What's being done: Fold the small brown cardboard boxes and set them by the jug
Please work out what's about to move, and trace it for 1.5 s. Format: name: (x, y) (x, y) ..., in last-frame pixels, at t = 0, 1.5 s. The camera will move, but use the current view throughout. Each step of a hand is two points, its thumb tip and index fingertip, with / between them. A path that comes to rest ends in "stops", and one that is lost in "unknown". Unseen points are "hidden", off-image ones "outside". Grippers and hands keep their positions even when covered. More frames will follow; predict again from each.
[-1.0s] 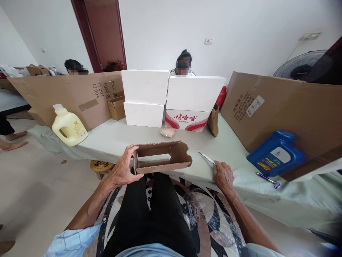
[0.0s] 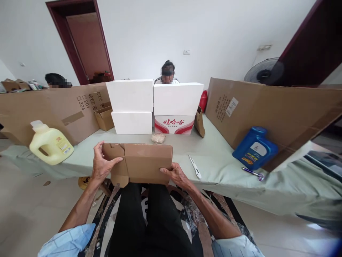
small brown cardboard box: (139, 163) (211, 117)
left hand: (123, 157)/(105, 142) (142, 165)/(142, 167)
right hand: (161, 169)/(158, 170) (212, 131)/(213, 133)

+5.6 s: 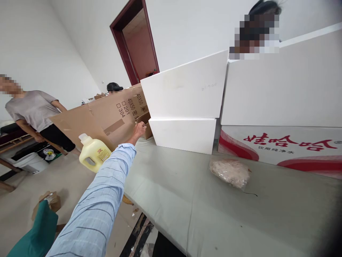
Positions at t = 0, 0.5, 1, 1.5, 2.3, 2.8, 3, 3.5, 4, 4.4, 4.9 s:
small brown cardboard box: (145, 127) (135, 142) (151, 185) (178, 238) (212, 245) outside (209, 244) (200, 244) (195, 250) (201, 255) outside
left hand: (147, 127)/(145, 125) (125, 142)/(126, 145) (124, 187)/(124, 192) (134, 208)/(136, 207) (161, 245)/(157, 232) outside/(155, 205) outside/(151, 200) outside/(148, 192) outside/(153, 203) outside/(154, 205) outside/(156, 210)

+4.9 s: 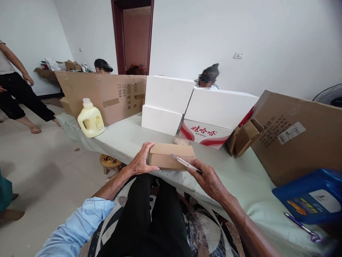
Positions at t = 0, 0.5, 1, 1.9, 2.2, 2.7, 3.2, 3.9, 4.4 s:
white utility knife: (188, 165) (182, 160) (179, 159) (179, 158) (179, 158) (182, 161) (213, 162) (236, 194) (236, 194)
left hand: (158, 169)/(156, 143) (160, 168)/(157, 143) (160, 169)/(157, 143) (159, 172)/(159, 144) (159, 172)/(159, 144) (158, 173)/(160, 146) (157, 172)/(157, 147) (156, 174)/(153, 154) (153, 171)/(155, 149)
right hand: (187, 166)/(185, 166) (188, 162)/(186, 163) (183, 160)/(181, 159) (186, 159)/(186, 163) (188, 159)/(187, 163) (191, 161)/(190, 165) (218, 165)/(215, 164) (192, 167)/(191, 158) (179, 169)/(180, 171)

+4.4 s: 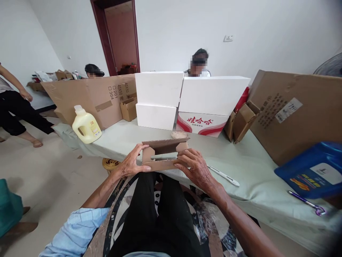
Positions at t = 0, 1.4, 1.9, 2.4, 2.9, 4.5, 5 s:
left hand: (150, 167)/(150, 146) (145, 172)/(145, 147) (144, 164)/(140, 144) (148, 154)/(135, 139) (150, 146)/(141, 136) (156, 160)/(155, 162) (154, 155)/(154, 160)
right hand: (175, 162)/(177, 164) (182, 155)/(185, 149) (184, 154)/(188, 147) (179, 167)/(180, 160) unknown

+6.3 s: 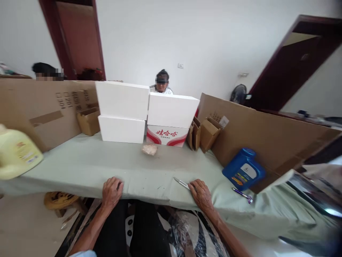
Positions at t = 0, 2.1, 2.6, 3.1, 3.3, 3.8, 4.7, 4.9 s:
small brown cardboard box: (89, 121) (86, 127) (103, 161) (134, 177) (133, 179) (140, 182) (132, 169) (131, 169)
white utility knife: (183, 184) (183, 184) (183, 184) (183, 184) (183, 184) (183, 184) (183, 184) (172, 174)
left hand: (122, 181)/(122, 185) (75, 129)/(76, 131) (75, 166)/(75, 170) (105, 187)/(105, 192) (102, 191)/(108, 182) (105, 202)/(112, 182) (113, 195)/(97, 159) (114, 193)/(100, 159)

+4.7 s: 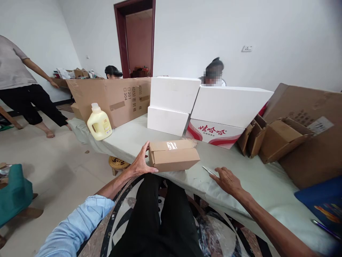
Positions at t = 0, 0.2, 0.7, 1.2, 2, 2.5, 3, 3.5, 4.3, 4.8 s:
white utility knife: (211, 173) (213, 174) (210, 156) (186, 160) (180, 160) (181, 158) (180, 158) (185, 157) (212, 176) (227, 187)
left hand: (157, 170)/(149, 140) (158, 168)/(151, 140) (157, 169)/(155, 144) (157, 173)/(153, 150) (157, 173)/(153, 150) (157, 174)/(153, 150) (158, 173)/(154, 149) (158, 174)/(156, 149) (156, 175)/(153, 147) (155, 153)/(155, 149)
right hand: (211, 173)/(212, 173) (217, 178)/(217, 180) (206, 156)/(206, 158) (191, 160)/(187, 159) (189, 161)/(189, 162) (188, 158)/(188, 161) (188, 156)/(190, 161) (193, 154)/(193, 160) (215, 176)/(214, 174) (188, 167)/(190, 159)

